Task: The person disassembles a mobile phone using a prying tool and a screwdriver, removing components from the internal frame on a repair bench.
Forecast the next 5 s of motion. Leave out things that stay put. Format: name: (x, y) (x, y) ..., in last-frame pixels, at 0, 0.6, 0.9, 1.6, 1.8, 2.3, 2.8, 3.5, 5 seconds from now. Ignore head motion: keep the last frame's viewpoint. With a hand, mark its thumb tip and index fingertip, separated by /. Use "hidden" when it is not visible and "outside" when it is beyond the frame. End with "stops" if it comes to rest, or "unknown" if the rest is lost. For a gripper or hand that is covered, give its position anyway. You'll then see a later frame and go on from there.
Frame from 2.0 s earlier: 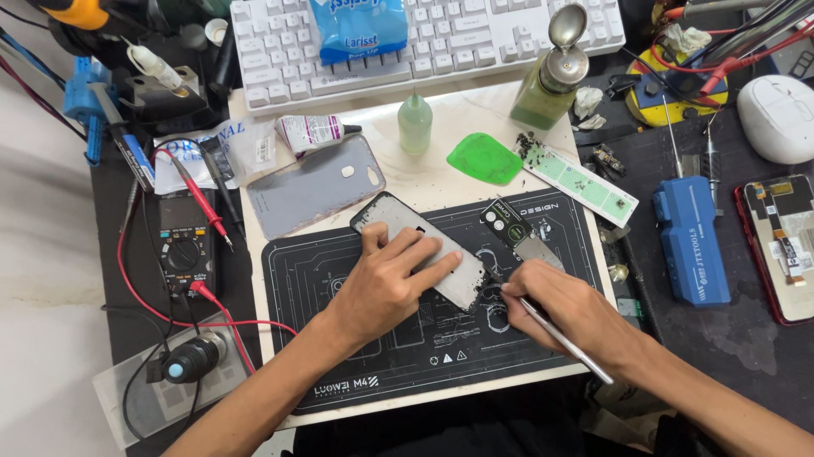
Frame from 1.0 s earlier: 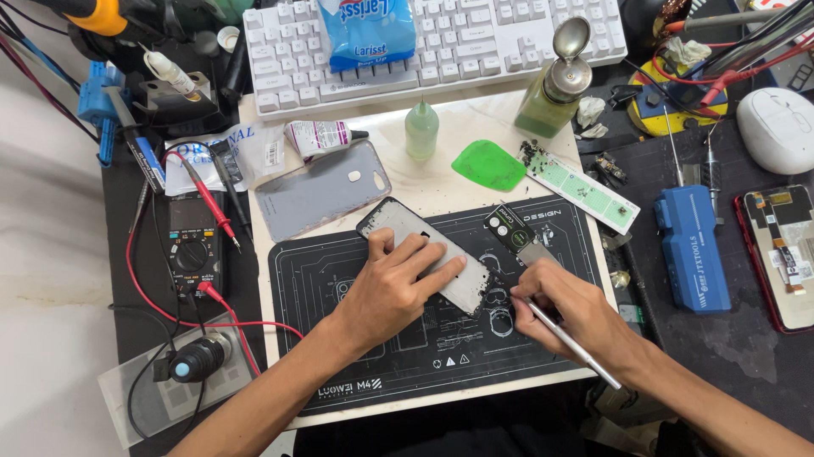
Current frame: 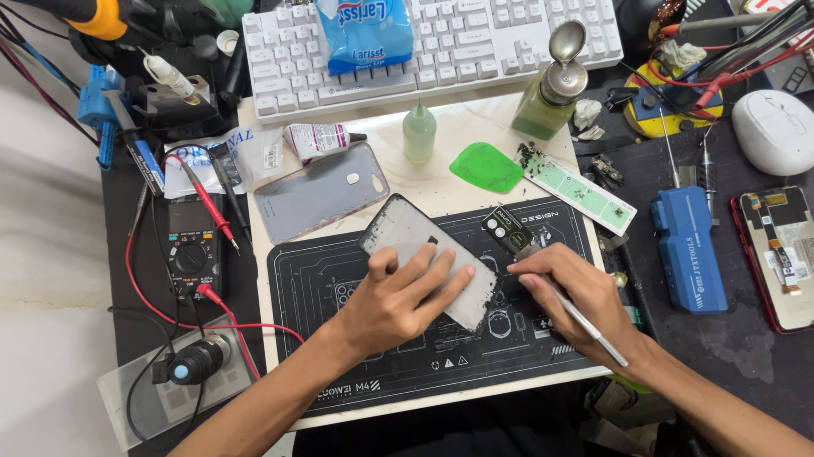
gray phone frame with black edges: (429, 261) (436, 274) (437, 269) (441, 270) (435, 267) (440, 267) (442, 275) stops
silver scalpel-style prying tool: (579, 317) (572, 296) (545, 311) (549, 324) (569, 313) (656, 272) (571, 296) (549, 326) (542, 331)
left hand: (446, 292)/(466, 270) (456, 308)/(478, 284) (452, 302)/(475, 276) (449, 299)/(478, 273) (445, 294)/(475, 270) (446, 293)/(478, 271) (455, 306)/(480, 278) stops
right hand: (524, 281)/(518, 270) (507, 291)/(510, 290) (508, 286)/(511, 273) (519, 284)/(527, 270) (536, 272)/(546, 261) (622, 247)/(626, 230) (509, 297)/(511, 279) (510, 282)/(518, 272) (513, 288)/(524, 275)

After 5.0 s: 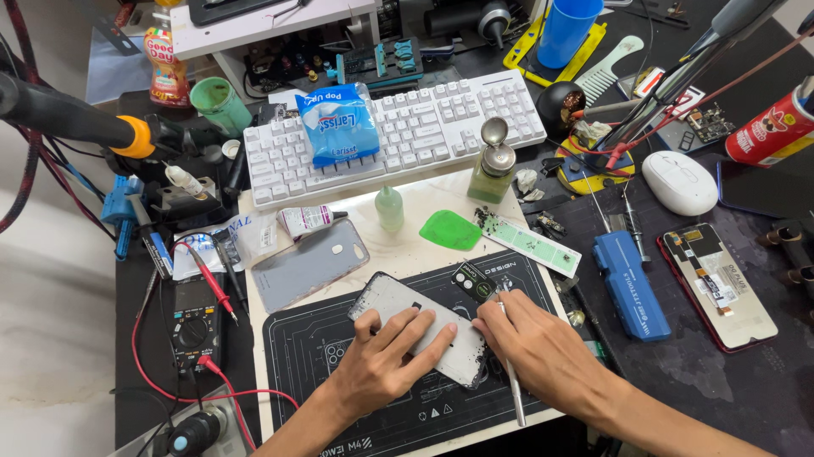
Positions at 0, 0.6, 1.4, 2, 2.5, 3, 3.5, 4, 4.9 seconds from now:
gray phone frame with black edges: (418, 329) (414, 321) (407, 316) stops
silver scalpel-style prying tool: (510, 371) (597, 309) (544, 348) (521, 379) (525, 376) (524, 370) (526, 374) (526, 381) (532, 383)
left hand: (436, 356)/(451, 330) (414, 339)/(442, 317) (423, 350)/(433, 316) (452, 385)/(428, 322) (451, 385)/(427, 322) (449, 387)/(427, 323) stops
right hand: (480, 333)/(488, 321) (557, 284)/(574, 278) (498, 334)/(500, 314) (489, 372)/(489, 349) (488, 364)/(493, 351) stops

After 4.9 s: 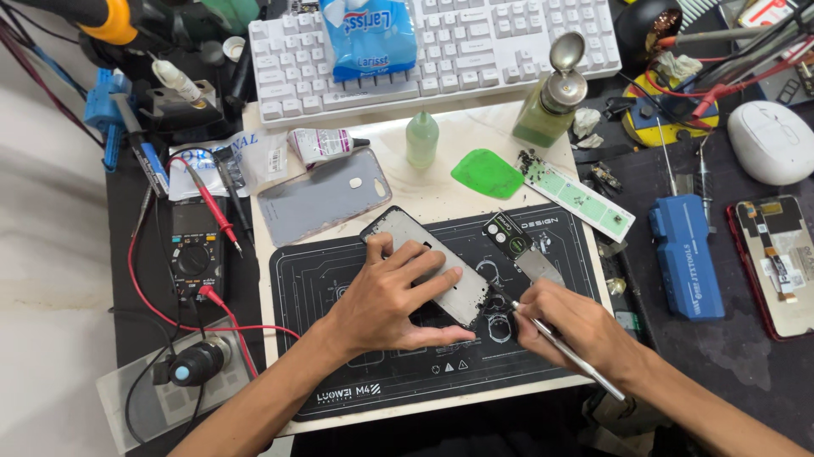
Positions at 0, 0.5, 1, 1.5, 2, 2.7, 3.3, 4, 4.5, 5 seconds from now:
silver scalpel-style prying tool: (562, 348) (568, 336) (562, 336) (558, 336) (560, 337) (557, 336) (548, 335) (562, 344) (554, 348) (546, 339)

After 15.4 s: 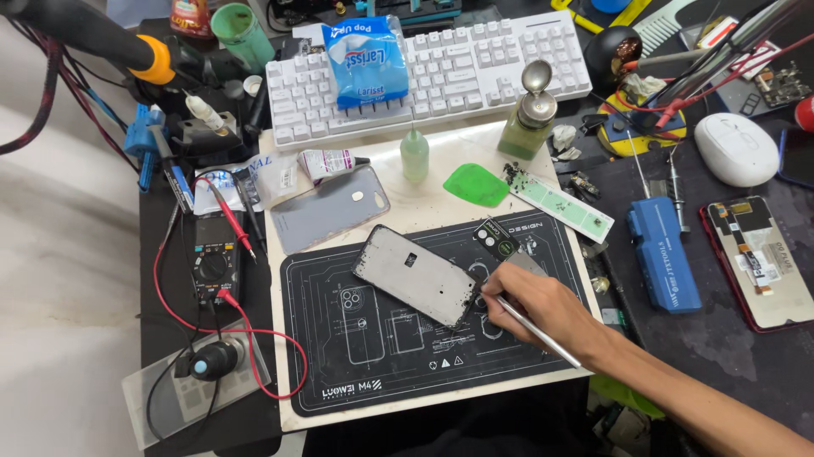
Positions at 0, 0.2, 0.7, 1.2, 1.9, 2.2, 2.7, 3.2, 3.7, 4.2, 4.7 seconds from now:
silver scalpel-style prying tool: (529, 326) (530, 326) (531, 327) (541, 323) (524, 315) (528, 316) (524, 317) (535, 311) (532, 328) (544, 334) (527, 324)
left hand: (146, 298)/(125, 198) (204, 317)/(193, 222) (380, 333)/(435, 275) (417, 305)/(452, 265) (429, 299)/(448, 272) stops
right hand: (489, 311)/(495, 294) (489, 315)/(498, 297) (490, 312)/(495, 296) (496, 307)/(502, 293) (484, 299)/(491, 285) (485, 298)/(492, 284) (482, 302)/(488, 287) (494, 292)/(502, 282) (507, 308)/(509, 299) (523, 315)/(523, 304) (493, 317)/(496, 296)

